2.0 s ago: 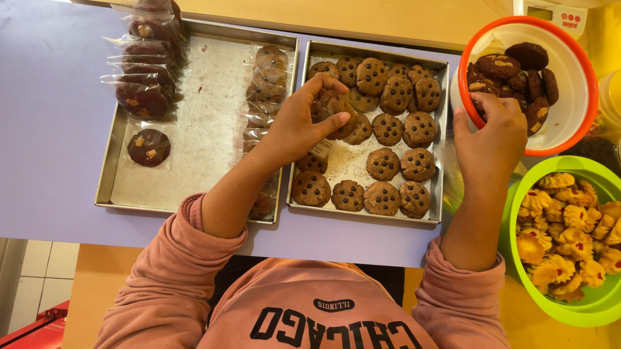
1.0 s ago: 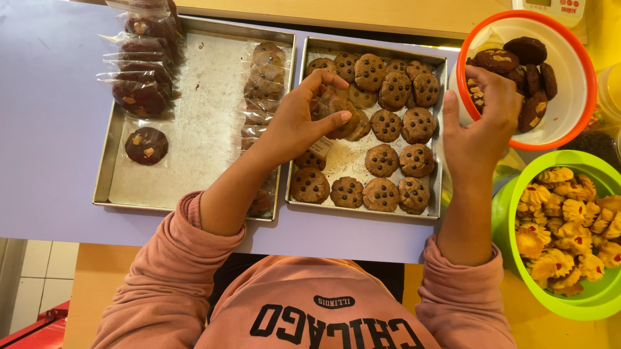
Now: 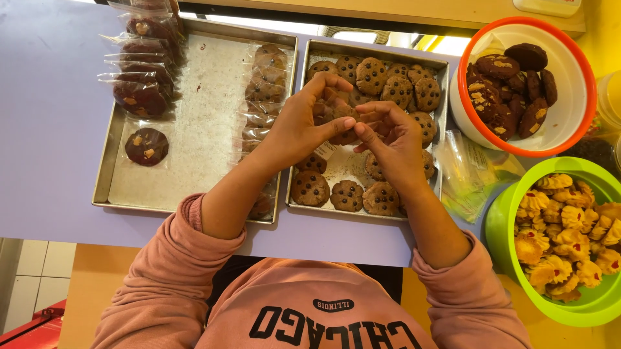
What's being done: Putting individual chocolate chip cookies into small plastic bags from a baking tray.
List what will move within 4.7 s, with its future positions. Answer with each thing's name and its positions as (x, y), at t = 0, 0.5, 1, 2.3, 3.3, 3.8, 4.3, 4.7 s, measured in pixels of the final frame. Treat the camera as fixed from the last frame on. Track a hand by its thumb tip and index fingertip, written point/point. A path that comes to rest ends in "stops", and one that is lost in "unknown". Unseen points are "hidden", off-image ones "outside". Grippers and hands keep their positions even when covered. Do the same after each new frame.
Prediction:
chocolate chip cookie in clear bag: (342, 124) (342, 128) (353, 125) (352, 127) (362, 114) (361, 113) (356, 118) (355, 119)
left hand: (356, 122)/(351, 89) (346, 104)/(345, 100) (353, 104)/(351, 105) (354, 105)/(352, 106) (360, 115)/(350, 95) (352, 116)/(350, 100) (348, 109)/(346, 88) (348, 106)/(345, 86)
right hand: (356, 123)/(358, 108) (360, 118)/(360, 111) (370, 116)/(369, 112) (373, 114)/(373, 107) (385, 106)/(382, 111) (395, 106)/(391, 107) (423, 107)/(379, 110) (380, 119)/(378, 109)

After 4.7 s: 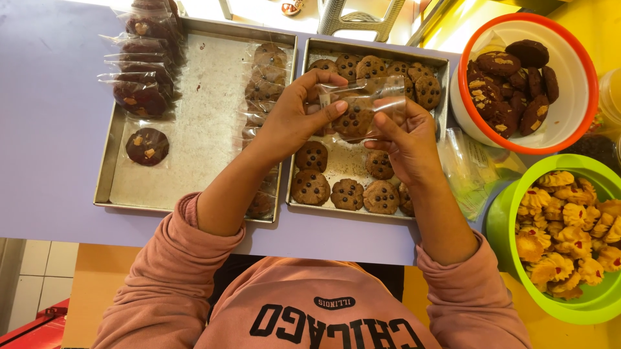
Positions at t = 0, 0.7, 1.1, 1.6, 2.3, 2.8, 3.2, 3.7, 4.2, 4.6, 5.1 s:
chocolate chip cookie in clear bag: (354, 117) (364, 104) (367, 102) (368, 102) (357, 114) (356, 118) (348, 111) (356, 112) (359, 112) (360, 106) (359, 106)
left hand: (346, 104)/(344, 83) (344, 98)/(338, 98) (340, 96)/(338, 100) (344, 101)/(338, 101) (355, 116)/(354, 99) (357, 131)/(350, 110) (352, 126)/(336, 96) (351, 104)/(345, 105) (348, 103)/(346, 103) (348, 101)/(344, 105) (343, 101)/(334, 112)
right hand: (379, 116)/(377, 107) (379, 110)/(378, 109) (382, 109)/(381, 109) (383, 108)/(380, 108) (369, 116)/(368, 113) (394, 102)/(369, 112) (363, 123)/(369, 109) (371, 110)/(373, 109) (371, 111)/(374, 112) (386, 105)/(385, 114) (381, 115)/(381, 131)

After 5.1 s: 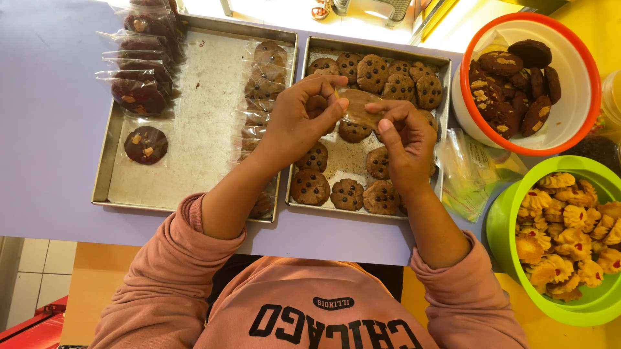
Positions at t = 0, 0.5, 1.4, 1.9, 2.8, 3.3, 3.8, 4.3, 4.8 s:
chocolate chip cookie in clear bag: (360, 107) (357, 111) (359, 111) (361, 112) (356, 116) (370, 99) (354, 113) (218, 44) (217, 78)
left hand: (345, 101)/(335, 112) (344, 107)/(337, 109) (345, 101)/(334, 108) (345, 105)/(330, 90) (352, 112)/(339, 74) (339, 90)/(346, 80) (339, 98)/(347, 105) (193, 13)/(209, 26) (195, 60)/(202, 61)
right hand: (383, 116)/(382, 132) (379, 127)/(381, 138) (381, 118)/(383, 139) (382, 122)/(391, 134) (387, 136)/(373, 105) (373, 113)/(381, 108) (358, 124)/(374, 123) (382, 103)/(387, 98) (379, 106)/(387, 97)

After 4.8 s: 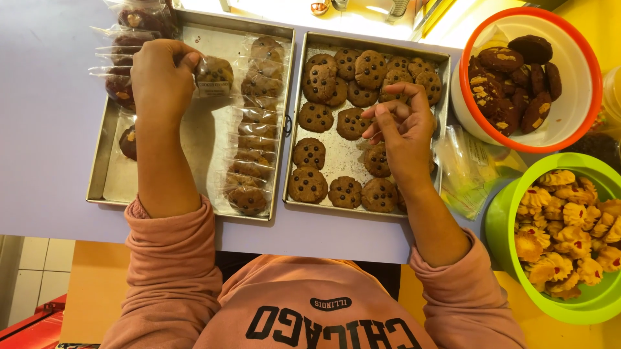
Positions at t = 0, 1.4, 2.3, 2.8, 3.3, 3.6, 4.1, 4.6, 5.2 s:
stack of clear plastic bags: (466, 165) (456, 162) (495, 142) (500, 135) (338, 115) (331, 98) (342, 91) (328, 90) (330, 89)
left hand: (192, 58)/(199, 59) (325, 120)/(325, 117) (328, 123)/(325, 119) (341, 170)/(351, 187) (293, 72)/(351, 107) (320, 92)/(327, 85) (333, 101)/(343, 99) (323, 90)/(328, 80) (322, 95)/(295, 116)
right hand: (377, 105)/(387, 95) (456, 156)/(457, 135) (555, 123)/(553, 128) (580, 114)/(579, 120) (333, 169)/(340, 172) (321, 187)/(333, 162) (330, 136)/(350, 105) (347, 142)/(347, 142) (377, 140)/(393, 118)

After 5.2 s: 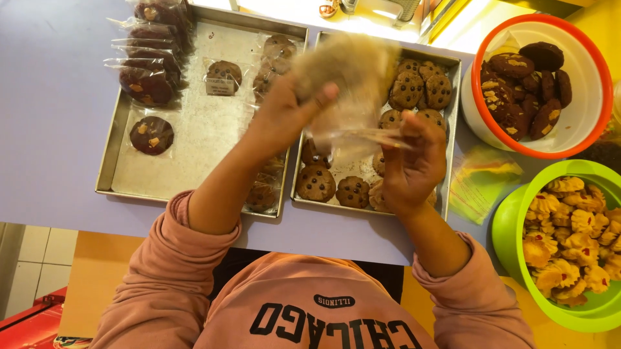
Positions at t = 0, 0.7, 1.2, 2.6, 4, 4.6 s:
stack of clear plastic bags: (347, 85) (389, 107) (502, 143) (406, 156) (479, 159) (493, 167)
single clear labeled plastic bag: hidden hidden hidden (382, 171) (351, 81) (365, 114)
left hand: (334, 93)/(308, 113) (357, 127)/(378, 115) (370, 148)/(383, 114) (377, 170)/(395, 142) (343, 100)/(333, 98) (355, 129)/(361, 112)
right hand: (389, 139)/(406, 118) (387, 117)/(434, 96) (513, 154)/(525, 151) (429, 142)/(430, 140) (472, 169)/(474, 162) (366, 118)/(360, 93)

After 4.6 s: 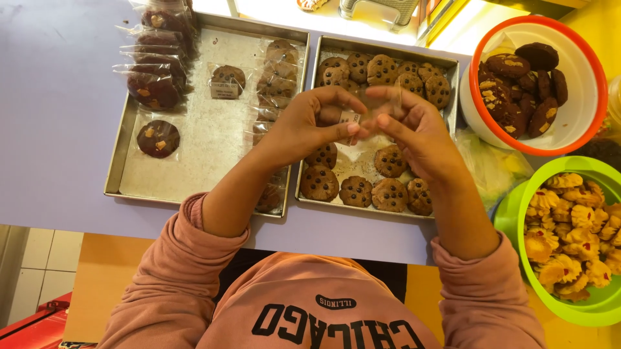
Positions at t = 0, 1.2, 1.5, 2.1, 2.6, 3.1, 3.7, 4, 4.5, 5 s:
single clear labeled plastic bag: (367, 114) (364, 98) (358, 106) (360, 109) (359, 110) (355, 124) (361, 119) stops
left hand: (357, 129)/(362, 113) (357, 115)/(366, 75) (362, 121)/(374, 77) (356, 125)/(377, 80) (355, 129)/(378, 82) (360, 130)/(371, 108) (355, 111)/(353, 108) (348, 110)/(354, 106) stops
right hand: (368, 119)/(361, 95) (392, 118)/(376, 106) (374, 119)/(372, 105) (368, 125)/(356, 113) (371, 125)/(356, 112) (360, 131)/(355, 121) (420, 97)/(427, 85) (417, 126)/(440, 106) (417, 139)/(432, 112) (442, 118)/(444, 109)

